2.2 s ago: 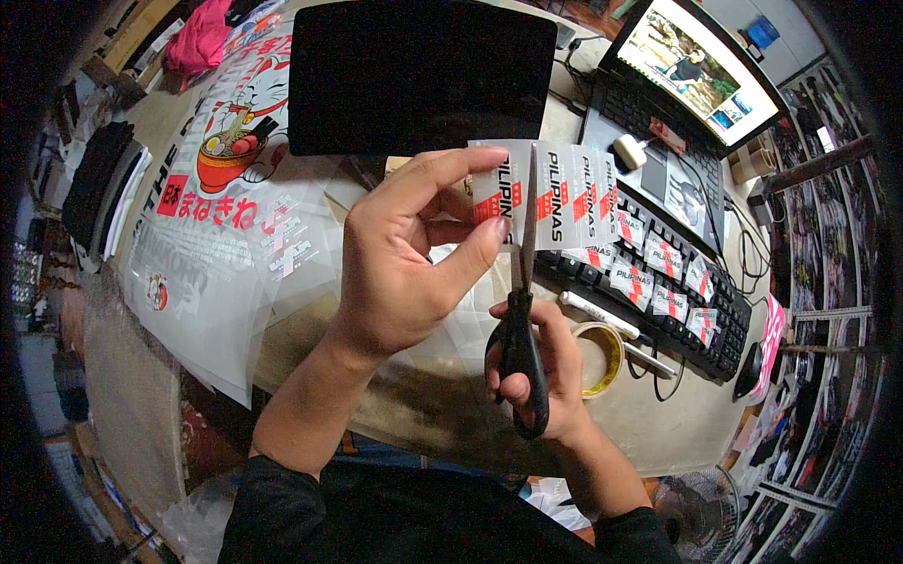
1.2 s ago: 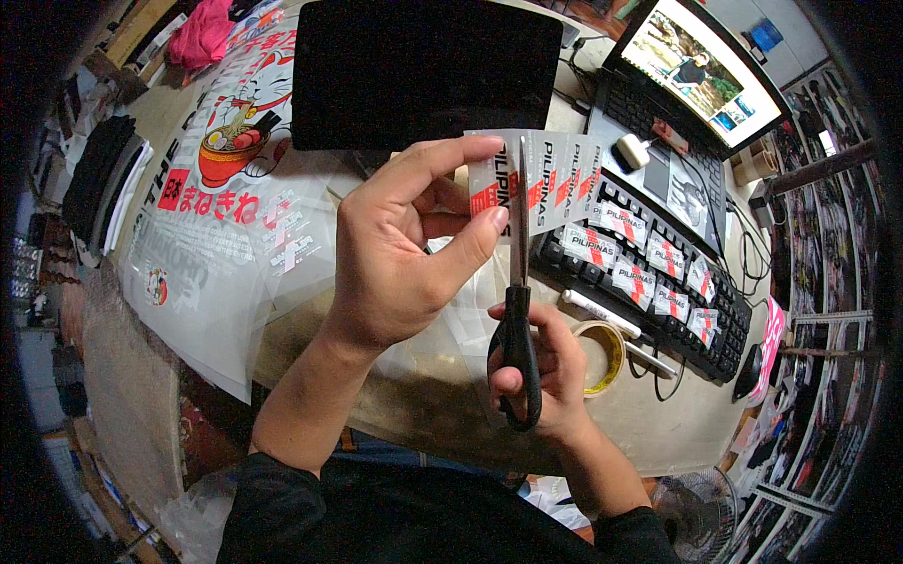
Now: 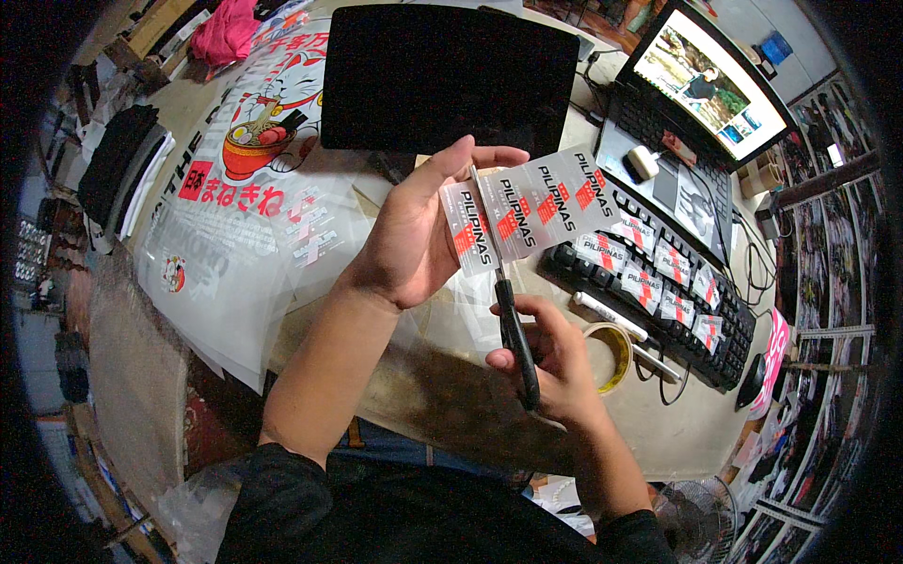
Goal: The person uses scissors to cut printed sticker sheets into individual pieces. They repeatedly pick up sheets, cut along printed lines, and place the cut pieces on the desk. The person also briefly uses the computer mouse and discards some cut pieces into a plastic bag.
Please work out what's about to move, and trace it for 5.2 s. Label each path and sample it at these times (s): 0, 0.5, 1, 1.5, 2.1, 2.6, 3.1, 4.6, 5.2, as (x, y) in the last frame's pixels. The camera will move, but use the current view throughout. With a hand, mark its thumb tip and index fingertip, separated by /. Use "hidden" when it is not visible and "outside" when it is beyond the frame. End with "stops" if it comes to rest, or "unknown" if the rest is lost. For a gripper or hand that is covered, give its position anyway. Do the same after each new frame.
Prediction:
black-handled scissors: (505, 290) (492, 293) (473, 304) (552, 292) (620, 240) (636, 203) (594, 252) (552, 281) (549, 279)
PILIPINAS sticker strip: (529, 207) (490, 152) (438, 110) (380, 94) (465, 137) (485, 138) (454, 125) (497, 174) (487, 167)
single PILIPINAS sticker: hidden (444, 222) (431, 251) (421, 241) (572, 269) (598, 248) stops
left hand: (453, 132)/(520, 151) (443, 152)/(465, 135) (385, 140)/(425, 126) (299, 131)/(369, 95) (438, 179)/(424, 139) (479, 173)/(479, 137) (476, 160)/(367, 89) (528, 223)/(504, 166) (525, 218)/(496, 158)
right hand: (482, 358)/(499, 308) (481, 351)/(502, 304) (477, 363)/(490, 317) (532, 335)/(548, 289) (587, 286)/(616, 251) (625, 261)/(649, 227) (547, 319)/(571, 269) (518, 356)/(528, 284) (496, 356)/(526, 284)

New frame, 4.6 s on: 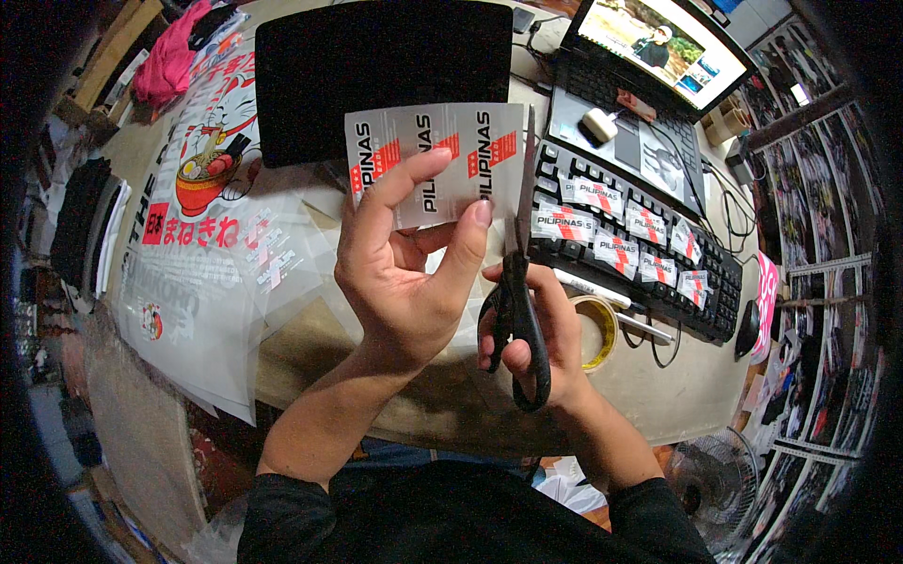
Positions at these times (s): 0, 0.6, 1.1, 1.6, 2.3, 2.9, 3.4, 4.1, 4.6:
black-handled scissors: (516, 265) (513, 263) (511, 260) (517, 251) (487, 284) (502, 272) (500, 266) (506, 254) (473, 277)
PILIPINAS sticker strip: (435, 164) (422, 159) (417, 160) (432, 167) (426, 143) (462, 165) (457, 162) (463, 165) (440, 202)
left hand: (476, 209)/(441, 154) (471, 205)/(430, 148) (470, 209)/(428, 149) (479, 217)/(431, 157) (433, 192)/(421, 135) (470, 215)/(464, 157) (463, 212)/(453, 148) (476, 215)/(469, 157) (352, 150)/(407, 96)
right hand: (491, 350)/(492, 271) (470, 352)/(491, 271) (467, 352)/(491, 273) (469, 342)/(494, 266) (478, 374)/(469, 297) (483, 360)/(482, 281) (465, 356)/(480, 284) (468, 338)/(489, 272) (456, 357)/(468, 298)

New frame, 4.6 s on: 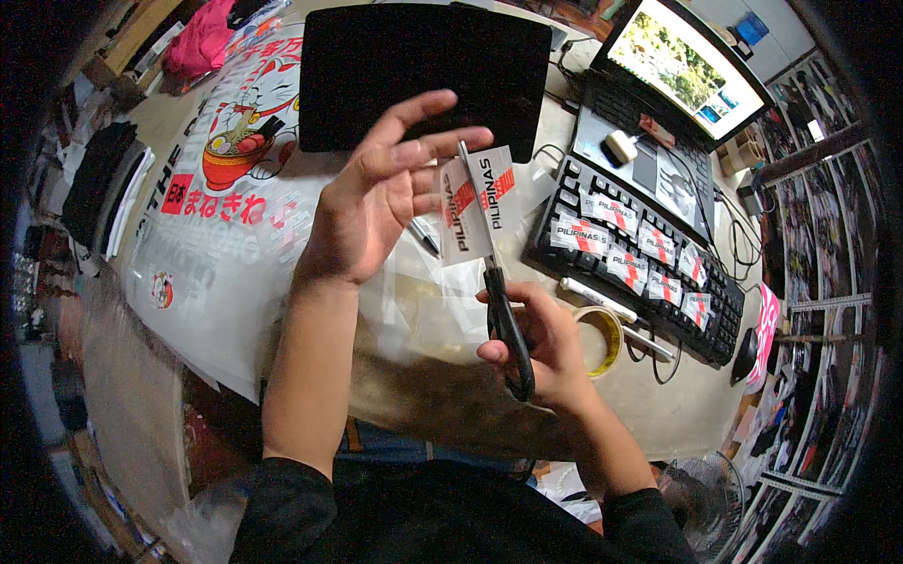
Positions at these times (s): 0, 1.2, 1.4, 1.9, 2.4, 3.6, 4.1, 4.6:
black-handled scissors: (494, 276) (503, 280) (560, 242) (559, 243) (535, 251) (526, 268) (524, 266) (518, 265)
PILIPINAS sticker strip: (476, 202) (386, 185) (409, 202) (437, 230) (458, 262) (485, 282) (484, 280) (479, 279)
single PILIPINAS sticker: hidden (413, 132) (450, 115) (479, 151) (500, 153) (498, 169) (493, 165) (485, 161)
left hand: (405, 143)/(452, 100) (382, 144)/(390, 118) (411, 146)/(426, 116) (458, 160)/(454, 134) (495, 178)/(484, 160) (506, 204)/(500, 181) (503, 199)/(496, 178) (499, 195)/(488, 171)
right hand: (472, 351)/(486, 297) (495, 346)/(509, 299) (529, 299)/(544, 262) (523, 299)/(540, 260) (511, 316)/(521, 266) (506, 335)/(509, 283) (496, 337)/(507, 286) (487, 341)/(503, 286)

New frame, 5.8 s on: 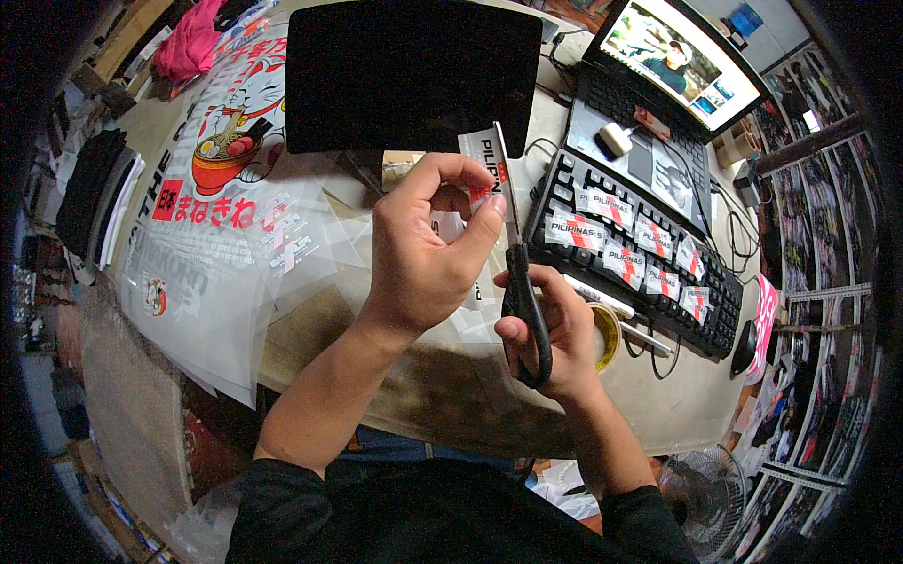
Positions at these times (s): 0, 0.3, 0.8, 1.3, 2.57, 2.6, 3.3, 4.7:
black-handled scissors: (516, 254) (536, 246) (662, 223) (686, 225) (575, 242) (576, 249) (512, 287) (509, 285)
PILIPINAS sticker strip: (477, 282) (452, 254) (508, 321) (412, 218) (482, 162) (480, 160) (435, 169) (471, 187)
single PILIPINAS sticker: (484, 168) (483, 146) (582, 230) (631, 241) hidden hidden hidden hidden
left hand: (501, 202)/(489, 182) (483, 197)/(486, 161) (535, 280)/(560, 207) (422, 159)/(420, 134) (482, 186)/(458, 138) (480, 186)/(455, 136) (413, 163)/(435, 118) (450, 209)/(467, 133)
right hand: (486, 326)/(504, 276) (505, 317)/(518, 272) (601, 258)/(631, 221) (645, 258)/(670, 230) (559, 320)/(555, 261) (566, 324)/(551, 263) (518, 357)/(504, 305) (500, 370)/(499, 302)

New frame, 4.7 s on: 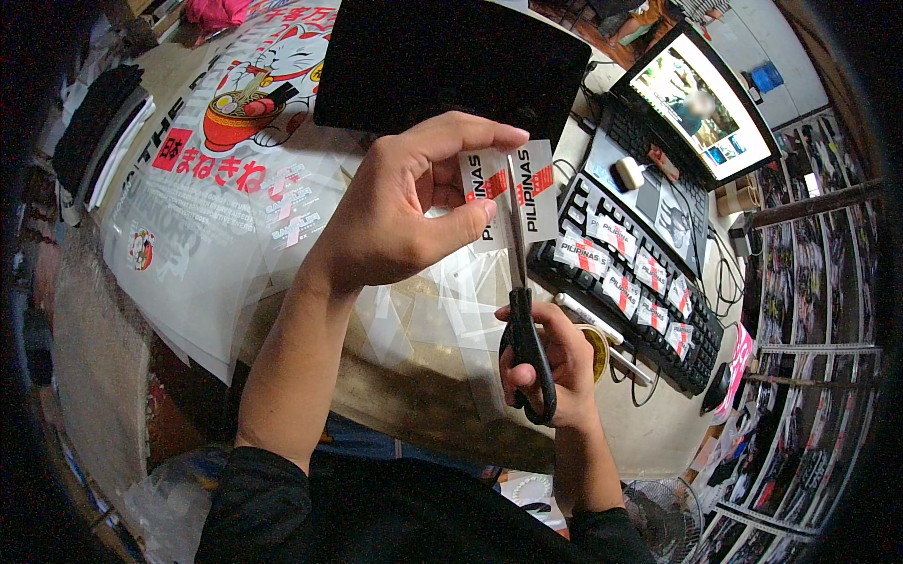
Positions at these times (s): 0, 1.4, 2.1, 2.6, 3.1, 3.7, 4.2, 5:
black-handled scissors: (521, 296) (515, 293) (614, 254) (721, 312) (703, 347) (671, 308) (546, 295) (545, 292)
PILIPINAS sticker strip: (508, 195) (491, 186) (516, 317) (502, 219) (489, 188) (519, 169) (533, 189) (539, 193)
single PILIPINAS sticker: hidden hidden (554, 262) (684, 295) (677, 336) stops
left hand: (484, 211)/(513, 141) (478, 219)/(503, 139) (498, 325)/(559, 243) (480, 214)/(497, 171) (482, 198)/(486, 186) (513, 209)/(510, 159) (532, 225)/(533, 184) (538, 232)/(536, 185)
right hand: (506, 378)/(505, 312) (494, 366)/(507, 314) (549, 307)/(592, 260) (704, 307)/(724, 298) (693, 348)/(712, 344) (658, 323)/(667, 295) (527, 357)/(523, 307) (522, 356)/(523, 304)

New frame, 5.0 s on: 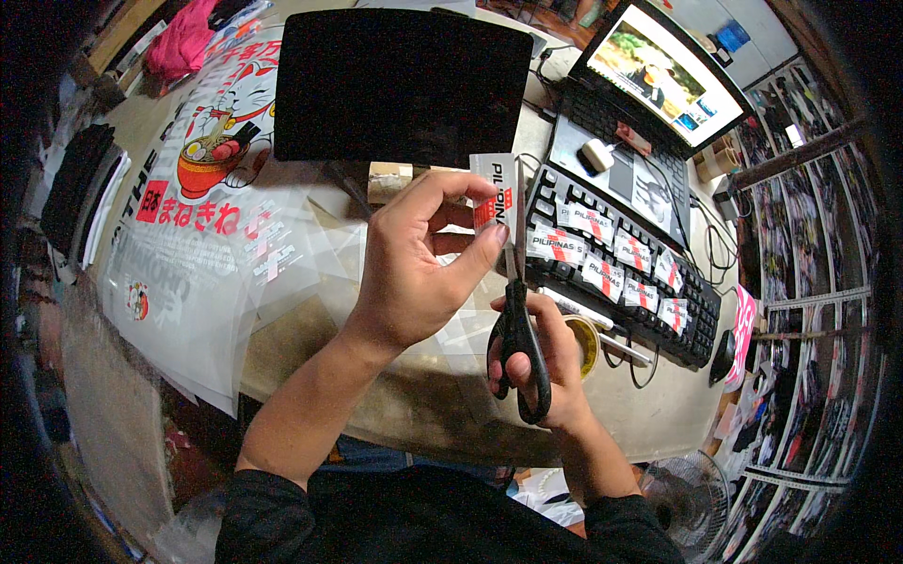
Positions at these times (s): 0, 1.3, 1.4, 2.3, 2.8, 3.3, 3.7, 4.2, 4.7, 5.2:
black-handled scissors: (516, 290) (518, 281) (514, 284) (607, 246) (679, 281) (691, 299) (699, 286) (689, 260) (538, 291) (525, 325)
PILIPINAS sticker strip: (492, 195) (493, 205) (484, 207) (525, 263) (640, 287) hidden hidden hidden hidden hidden
translucent sheet with small white prints: (279, 255) (279, 255) (279, 255) (279, 255) (279, 255) (279, 255) (279, 255) (278, 265) (246, 262) (296, 197)
left hand: (497, 233)/(488, 188) (510, 243)/(471, 146) (497, 234)/(463, 143) (494, 261)/(506, 209) (478, 268)/(486, 217) (458, 295)/(448, 253) (480, 327)/(465, 272) (273, 275)/(236, 238) (235, 273)/(178, 222) (336, 267)/(282, 209)
right hand: (500, 357)/(499, 305) (493, 353)/(505, 298) (491, 355)/(504, 298) (550, 295)/(583, 253) (656, 299)/(679, 282) (678, 296)/(696, 291) (689, 274)/(700, 269) (664, 271)/(683, 253) (517, 340)/(530, 289) (501, 412)/(501, 328)

